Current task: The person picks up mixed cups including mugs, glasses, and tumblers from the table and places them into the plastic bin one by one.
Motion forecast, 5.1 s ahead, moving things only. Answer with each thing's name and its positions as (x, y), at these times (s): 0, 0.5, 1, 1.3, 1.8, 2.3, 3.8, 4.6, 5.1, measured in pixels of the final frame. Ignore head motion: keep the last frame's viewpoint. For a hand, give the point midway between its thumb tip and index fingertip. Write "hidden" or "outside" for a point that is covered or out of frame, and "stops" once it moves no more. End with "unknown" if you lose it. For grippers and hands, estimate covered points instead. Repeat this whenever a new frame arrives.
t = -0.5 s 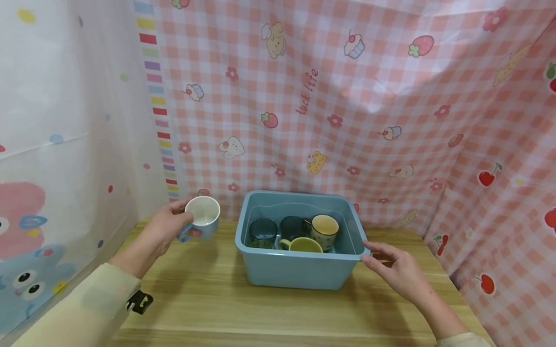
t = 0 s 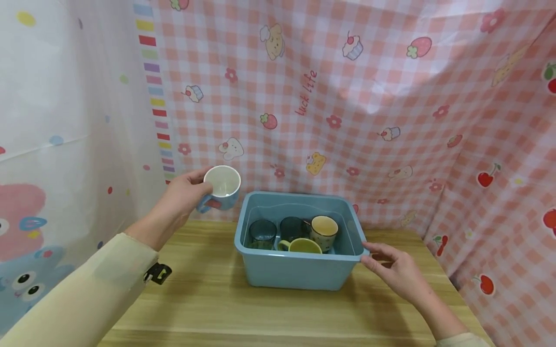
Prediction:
light blue mug with white interior: (222, 188) (257, 181) (300, 196) (321, 208) (337, 225) (341, 232) (340, 247) (339, 252) (335, 253)
left hand: (217, 177) (252, 171) (293, 184) (313, 196) (327, 212) (332, 221) (326, 245) (335, 244) (334, 240)

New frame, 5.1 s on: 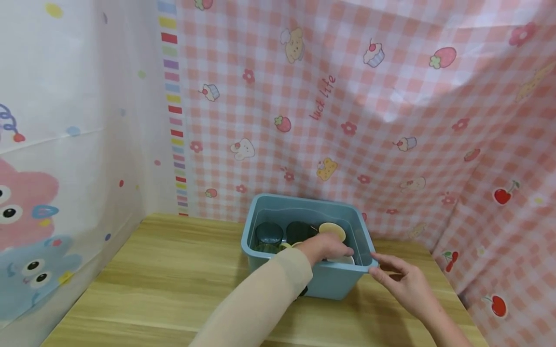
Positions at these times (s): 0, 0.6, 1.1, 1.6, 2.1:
left hand: (342, 247) (336, 225) (302, 202) (245, 205) unknown

